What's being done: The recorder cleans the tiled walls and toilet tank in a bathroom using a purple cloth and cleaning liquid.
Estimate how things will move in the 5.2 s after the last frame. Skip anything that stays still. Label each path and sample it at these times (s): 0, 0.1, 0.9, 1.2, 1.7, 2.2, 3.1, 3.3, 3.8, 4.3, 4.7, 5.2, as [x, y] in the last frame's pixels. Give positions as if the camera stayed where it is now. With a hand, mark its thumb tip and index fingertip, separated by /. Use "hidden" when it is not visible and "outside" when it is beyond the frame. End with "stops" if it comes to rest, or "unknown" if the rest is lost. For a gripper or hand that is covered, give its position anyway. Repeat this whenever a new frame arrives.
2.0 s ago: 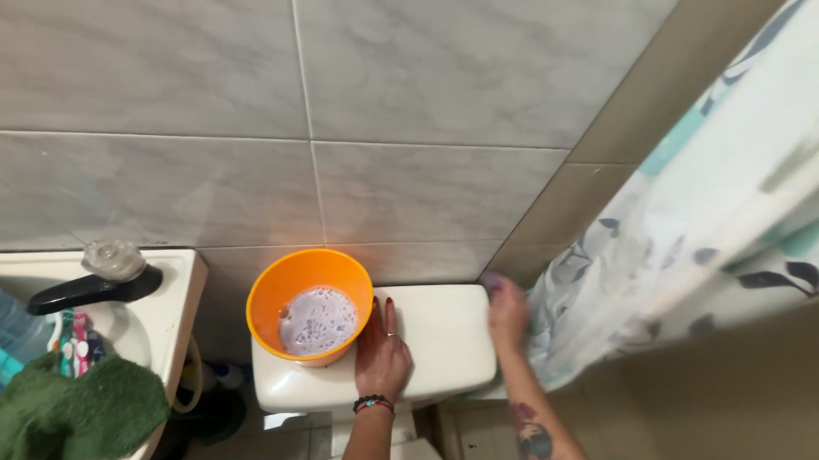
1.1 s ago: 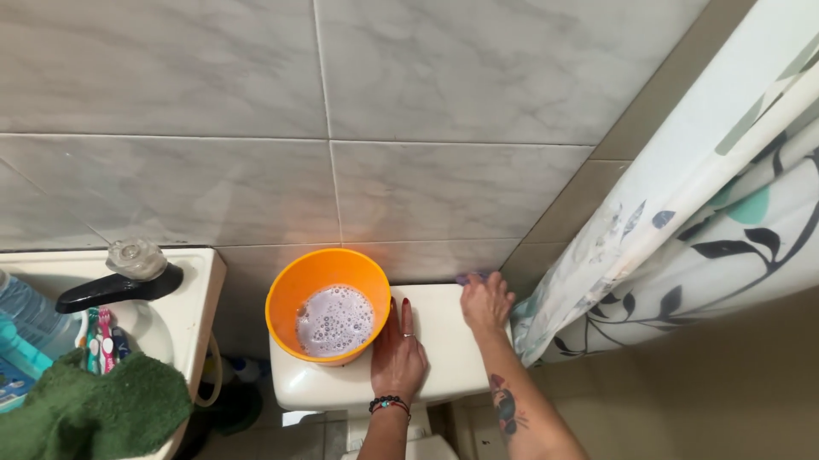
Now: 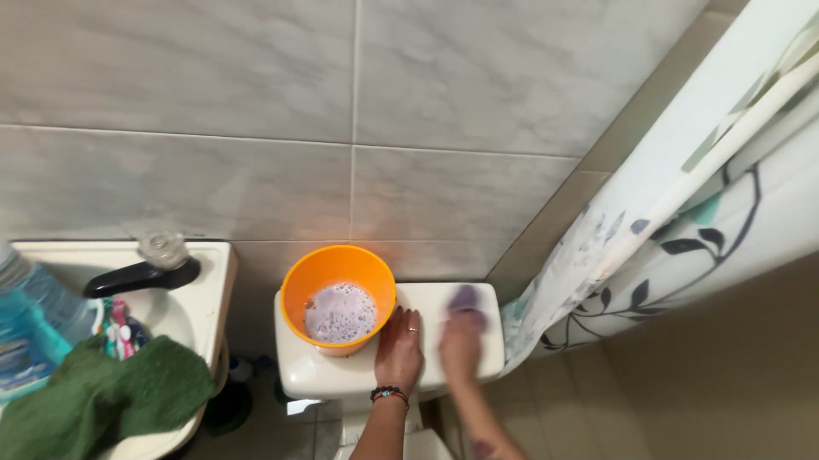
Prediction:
purple cloth: [466, 304] [432, 317] [466, 370] [466, 370] [479, 370] [394, 350] [368, 283] [318, 280] [337, 267] [348, 287] [281, 258] [266, 253]
orange plastic bucket: [338, 300] [338, 300] [332, 295] [352, 289] [445, 291] [455, 300] stops
left hand: [411, 336]/[413, 315] [407, 339]/[409, 321] [373, 326]/[377, 321] [387, 324]/[389, 328] [476, 342]/[477, 338] [380, 349]/[375, 324] [317, 344]/[301, 304] [329, 337]/[295, 307] [317, 347]/[296, 310] stops
right hand: [446, 327]/[447, 318] [422, 339]/[422, 319] [467, 355]/[462, 345] [469, 353]/[465, 344] [483, 347]/[479, 336] [392, 377]/[387, 357] [353, 279]/[366, 273] [309, 300]/[302, 290] [327, 268]/[326, 258] [360, 299]/[357, 287] [292, 277]/[279, 257] [278, 280]/[248, 264]

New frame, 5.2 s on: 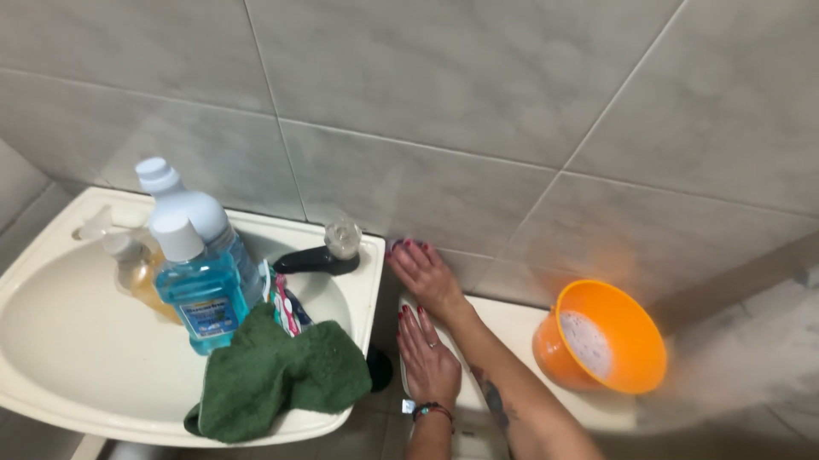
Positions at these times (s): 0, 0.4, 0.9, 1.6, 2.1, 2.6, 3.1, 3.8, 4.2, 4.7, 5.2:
purple cloth: [404, 245] [463, 302] [475, 290] [422, 288] [410, 293] [473, 290] [449, 285] [426, 310] [438, 317] [506, 387] [532, 389]
left hand: [436, 339]/[417, 305] [436, 342]/[414, 308] [435, 340]/[418, 303] [444, 336]/[414, 306] [432, 338]/[415, 307] [427, 338]/[410, 311] [426, 338]/[405, 307] [425, 334]/[399, 318] [419, 331]/[406, 318] [443, 377]/[427, 350] [504, 383]/[499, 384]
right hand: [410, 272]/[389, 253] [459, 320]/[453, 303] [476, 300]/[478, 290] [427, 302]/[423, 285] [421, 300]/[415, 286] [473, 307]/[475, 283] [448, 301]/[440, 287] [438, 323]/[426, 306] [433, 338]/[430, 315] [514, 423]/[504, 384] [525, 412]/[538, 364]

